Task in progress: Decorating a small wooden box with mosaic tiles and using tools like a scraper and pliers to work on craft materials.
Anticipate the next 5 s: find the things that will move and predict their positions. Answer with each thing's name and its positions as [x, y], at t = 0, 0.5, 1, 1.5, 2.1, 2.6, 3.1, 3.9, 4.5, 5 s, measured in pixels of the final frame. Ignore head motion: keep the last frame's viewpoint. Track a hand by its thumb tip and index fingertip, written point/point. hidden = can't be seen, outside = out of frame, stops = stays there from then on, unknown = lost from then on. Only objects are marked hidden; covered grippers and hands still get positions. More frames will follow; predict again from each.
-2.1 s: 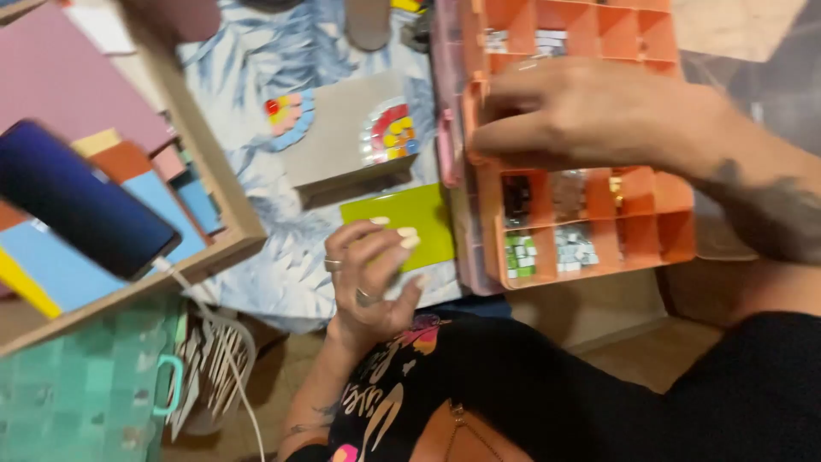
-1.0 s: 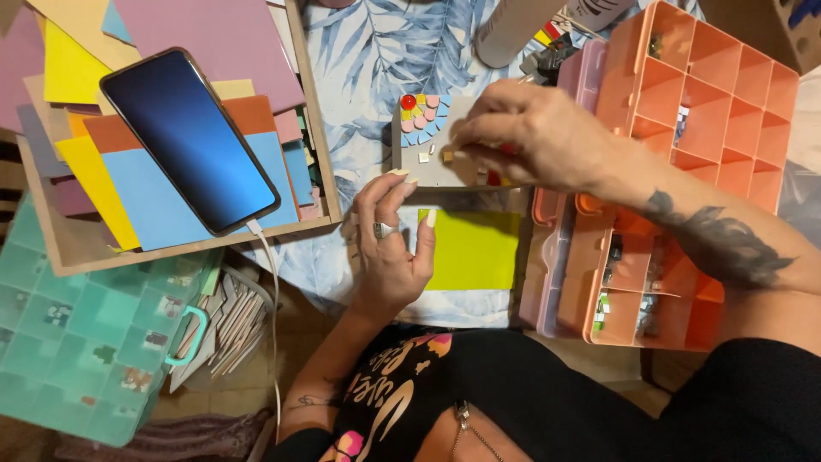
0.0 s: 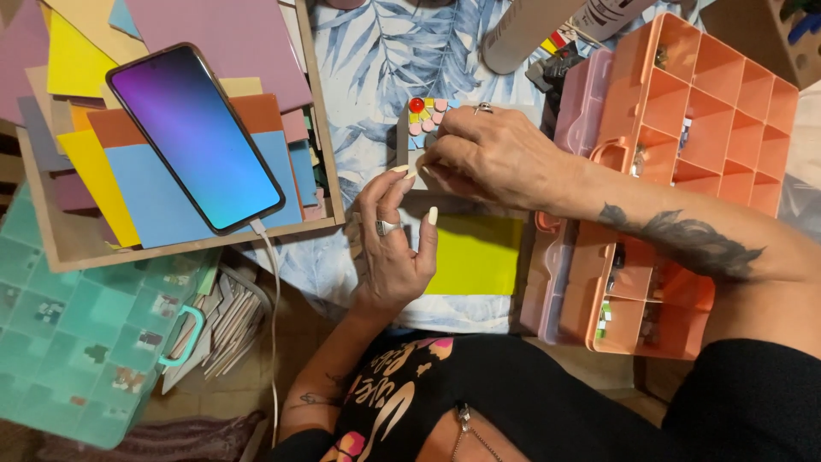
gold square mosaic tile: [426, 163] [422, 159] [417, 161] [416, 158] stops
left hand: [430, 212]/[414, 177] [426, 211]/[404, 171] [433, 207]/[408, 162] [439, 211]/[406, 160] [435, 213]/[406, 156] [436, 210]/[404, 155] [436, 210]/[404, 153] [413, 214]/[399, 183] [424, 218]/[411, 184] [423, 229]/[412, 198]
right hand: [431, 166]/[436, 158] [435, 169]/[444, 154] [424, 163]/[433, 155] [420, 160]/[432, 154] [422, 159]/[434, 155] [421, 156]/[431, 155] [426, 159]/[437, 155] [445, 162]/[454, 136] [432, 160]/[444, 149] [435, 170]/[439, 160]

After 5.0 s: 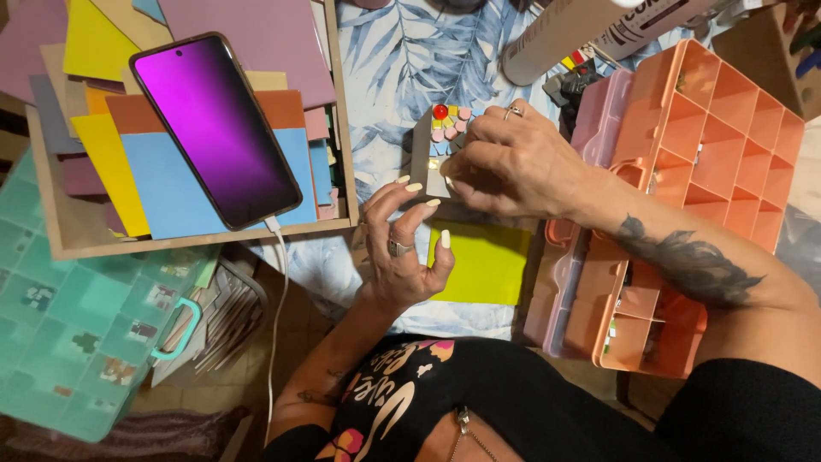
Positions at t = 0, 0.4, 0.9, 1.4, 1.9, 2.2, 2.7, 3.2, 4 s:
left hand: [443, 238]/[435, 207] [439, 236]/[434, 207] [436, 232]/[435, 206] [437, 229]/[435, 202] [445, 226]/[436, 184] [447, 225]/[438, 178] [451, 225]/[440, 176] [451, 222]/[440, 176] [442, 225]/[426, 192]
right hand: [459, 179]/[463, 170] [461, 194]/[468, 173] [455, 181]/[466, 171] [455, 177]/[469, 165] [455, 168]/[468, 160] [455, 165]/[467, 158] [454, 162]/[465, 155] [454, 162]/[464, 157] [509, 154]/[521, 144]

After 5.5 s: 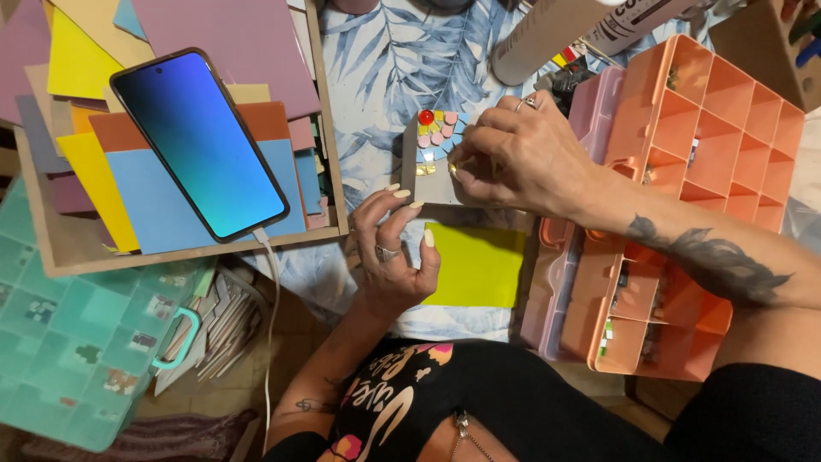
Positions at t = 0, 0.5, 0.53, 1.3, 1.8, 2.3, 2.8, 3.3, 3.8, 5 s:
left hand: [423, 237]/[414, 209] [422, 237]/[414, 208] [421, 237]/[414, 208] [422, 235]/[418, 209] [422, 235]/[419, 209] [424, 238]/[421, 213] [498, 292]/[504, 287] [715, 290]/[754, 283] [788, 309]/[804, 280] [696, 359]/[716, 349]
right hand: [460, 179]/[466, 159] [454, 174]/[469, 160] [454, 174]/[468, 161] [453, 168]/[463, 162] [452, 167]/[462, 161] [453, 170]/[464, 164] [768, 184]/[796, 162] [808, 330]/outside [757, 271]/[739, 260] [727, 270]/[733, 260]

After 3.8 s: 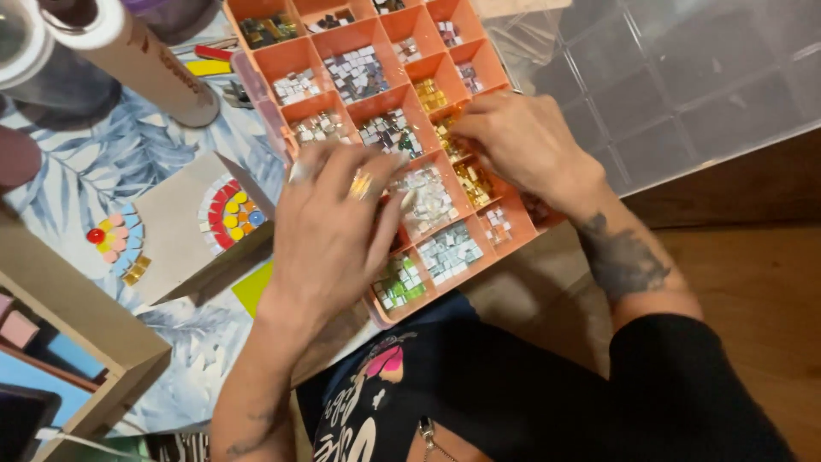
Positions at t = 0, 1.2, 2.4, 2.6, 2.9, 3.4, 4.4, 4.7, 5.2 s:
gold square mosaic tile: hidden hidden hidden hidden hidden hidden [137, 266] [144, 266] [154, 273]
gold square mosaic tile: hidden hidden [173, 286] [138, 309] [120, 318] [87, 333] [82, 374] [81, 377] [86, 372]
gold square mosaic tile: hidden hidden [179, 303] [144, 323] [126, 325] [94, 350] [91, 390] stops
left hand: [407, 191]/[398, 158] [380, 288]/[383, 270] [145, 337]/[174, 270] [99, 359]/[141, 284] [65, 367]/[122, 286] [51, 388]/[95, 310] [61, 437]/[93, 355] [59, 442]/[94, 356] [68, 436]/[98, 354]
right hand: [468, 131]/[452, 132] [458, 145]/[457, 132] [170, 279]/[136, 280] [145, 299]/[125, 297] [139, 322]/[99, 318] [122, 293]/[117, 286] [154, 267]/[138, 247] [162, 265]/[138, 251] [174, 269]/[156, 246]

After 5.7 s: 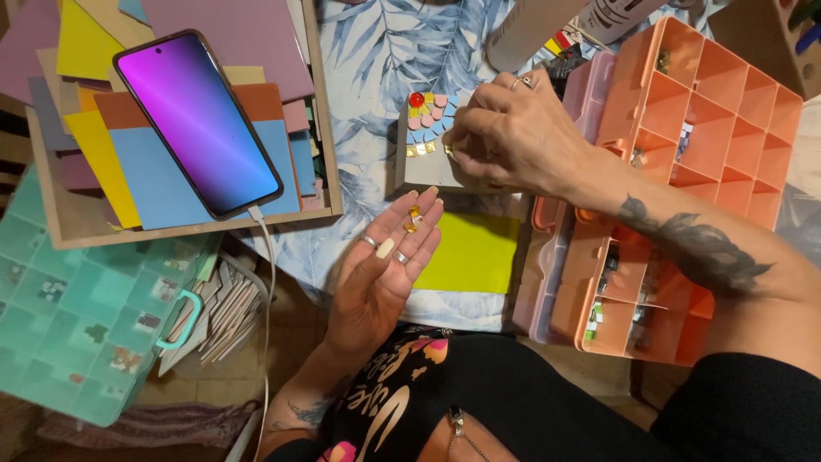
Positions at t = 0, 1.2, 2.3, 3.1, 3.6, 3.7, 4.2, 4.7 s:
gold square mosaic tile: hidden hidden [467, 210] [472, 155] [456, 139] stops
gold square mosaic tile: [416, 219] [417, 212] [464, 199] [451, 207] [441, 207] stops
gold square mosaic tile: [414, 212] [416, 205] [459, 191] [448, 199] [438, 200] stops
gold square mosaic tile: [410, 227] [412, 220] [455, 207] [442, 216] [434, 216] stops
left hand: [388, 252]/[411, 199] [387, 241]/[414, 193] [419, 218]/[454, 175] [410, 228]/[441, 186] [403, 232]/[436, 185] stops
right hand: [457, 157]/[459, 139] [450, 152]/[461, 134] [489, 225]/[481, 213] [483, 163]/[498, 147] [467, 145]/[477, 127] [466, 148]/[472, 130] stops

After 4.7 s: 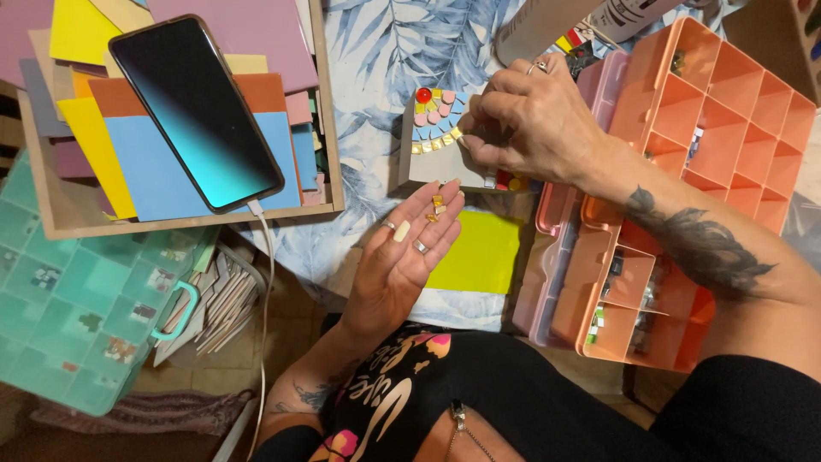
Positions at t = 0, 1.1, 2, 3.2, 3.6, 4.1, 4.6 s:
gold square mosaic tile: [440, 209] [459, 201] [466, 124] stops
gold square mosaic tile: [437, 200] [460, 193] [454, 189] [455, 186] [472, 192] [483, 111] [477, 108]
gold square mosaic tile: [432, 218] [455, 210] [449, 205] [451, 202] [472, 204] [459, 209] [455, 201]
left hand: [403, 234]/[434, 186] [420, 223]/[457, 179] [417, 221]/[448, 176] [411, 217]/[451, 171] [424, 215]/[463, 173] [418, 220]/[460, 179] [416, 211]/[458, 171]
right hand: [468, 141]/[473, 127] [491, 145]/[501, 125] [478, 129]/[482, 115] [478, 127]/[483, 114] [478, 199]/[482, 176] [486, 114]/[496, 103] [489, 113]/[492, 98]

